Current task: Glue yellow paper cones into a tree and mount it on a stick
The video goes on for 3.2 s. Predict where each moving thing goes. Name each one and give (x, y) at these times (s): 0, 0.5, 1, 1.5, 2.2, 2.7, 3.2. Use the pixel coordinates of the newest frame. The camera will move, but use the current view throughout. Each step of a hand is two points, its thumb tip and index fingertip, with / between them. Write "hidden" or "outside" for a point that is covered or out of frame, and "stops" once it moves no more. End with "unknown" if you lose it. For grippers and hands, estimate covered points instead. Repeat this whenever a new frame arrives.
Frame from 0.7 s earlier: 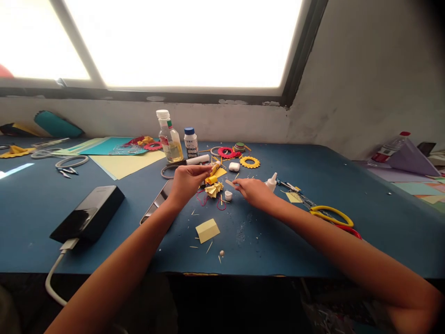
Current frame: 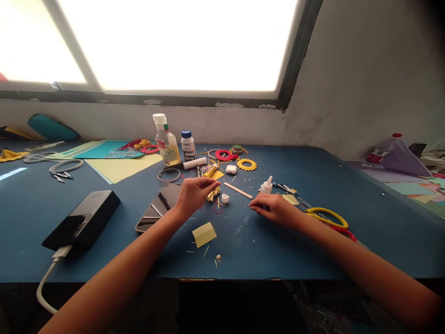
left hand: (222, 184)/(219, 185) (240, 193)/(241, 198) (243, 200)/(238, 200) (241, 197)/(238, 200) (241, 197)/(237, 200) (242, 198)/(239, 202) (245, 201)/(248, 202)

